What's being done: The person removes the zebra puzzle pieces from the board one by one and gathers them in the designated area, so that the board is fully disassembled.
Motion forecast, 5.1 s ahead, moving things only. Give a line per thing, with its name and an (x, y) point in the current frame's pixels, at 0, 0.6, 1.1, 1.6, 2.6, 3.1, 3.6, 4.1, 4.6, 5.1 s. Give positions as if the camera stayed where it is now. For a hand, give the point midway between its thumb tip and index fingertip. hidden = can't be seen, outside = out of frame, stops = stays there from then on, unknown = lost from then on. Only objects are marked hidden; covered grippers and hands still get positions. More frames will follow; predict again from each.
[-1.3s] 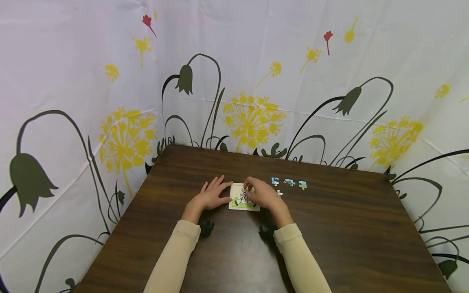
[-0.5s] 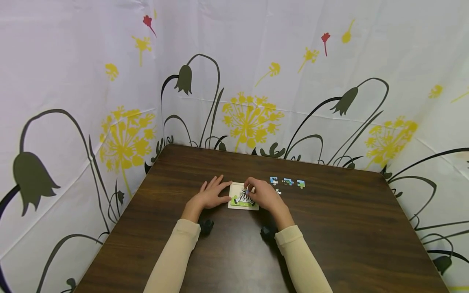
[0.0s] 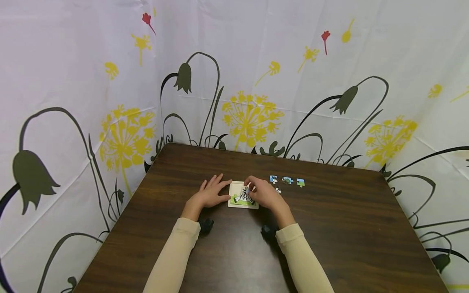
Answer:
zebra-striped center puzzle piece: (244, 194) (244, 193) (245, 193) (245, 193) (282, 186) (290, 191) stops
right hand: (237, 189) (236, 189) (237, 190) (238, 188) (274, 179) (282, 185) (281, 192) (281, 192) (281, 190) (260, 189)

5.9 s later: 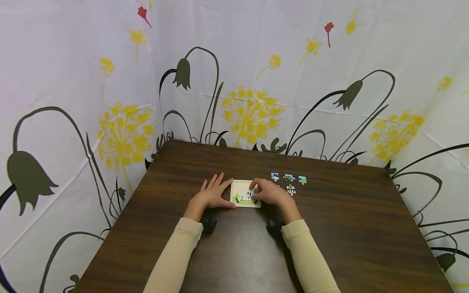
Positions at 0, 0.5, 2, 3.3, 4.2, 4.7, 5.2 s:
blue and green side puzzle piece: (251, 193) (251, 193) (252, 191) (284, 187) (303, 192) stops
right hand: (242, 193) (240, 193) (243, 191) (275, 187) (297, 188) stops

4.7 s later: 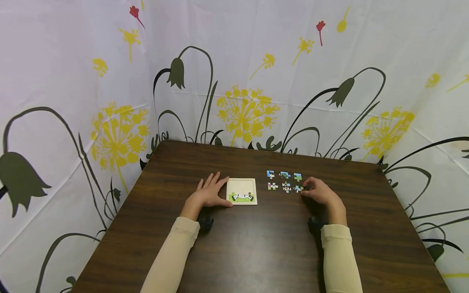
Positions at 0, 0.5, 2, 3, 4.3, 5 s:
green corner puzzle piece with zebra front hoof: (233, 197) (233, 197) (233, 196) (233, 196) (232, 195) (244, 191)
right hand: (292, 190) (294, 188) (226, 194) (224, 196) (225, 191) (238, 187)

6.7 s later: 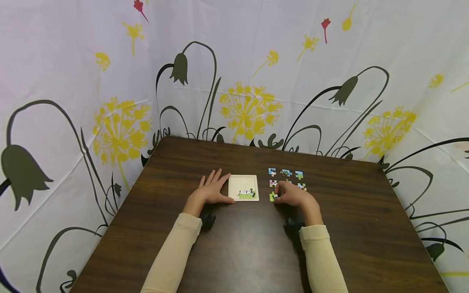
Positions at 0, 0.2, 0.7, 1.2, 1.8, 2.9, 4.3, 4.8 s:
green edge puzzle piece with zebra belly: (244, 195) (244, 195) (244, 195) (241, 194) (242, 194) (243, 192) (282, 187) (286, 194)
right hand: (266, 197) (265, 197) (250, 189) (233, 193) (233, 194) (234, 193) (271, 188) (277, 193)

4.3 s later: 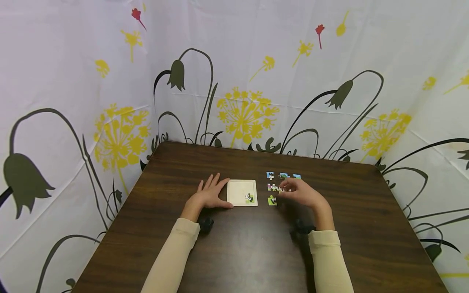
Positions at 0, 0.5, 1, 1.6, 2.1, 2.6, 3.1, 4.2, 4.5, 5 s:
green edge puzzle piece with zebra belly: (280, 190) (284, 197) (285, 199) stops
green corner puzzle piece with zebra hind leg: (250, 198) (250, 198) (250, 198) (250, 198) (250, 198) (250, 197) (249, 198) (249, 196) (255, 193) (287, 189)
right hand: (269, 191) (275, 196) (278, 200) (280, 201) (268, 193) (241, 194) (241, 196) (242, 191) (248, 188) (280, 185)

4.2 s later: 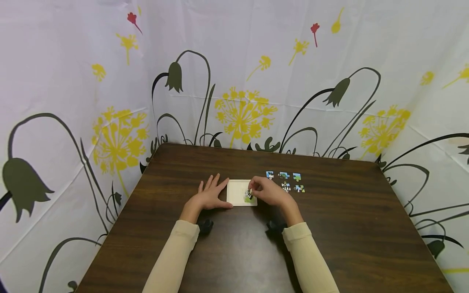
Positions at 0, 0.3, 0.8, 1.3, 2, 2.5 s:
green corner puzzle piece with zebra hind leg: (248, 196) (255, 193) (286, 188) (302, 198) stops
right hand: (242, 191) (247, 188) (279, 184) (293, 192) (294, 199) (294, 198)

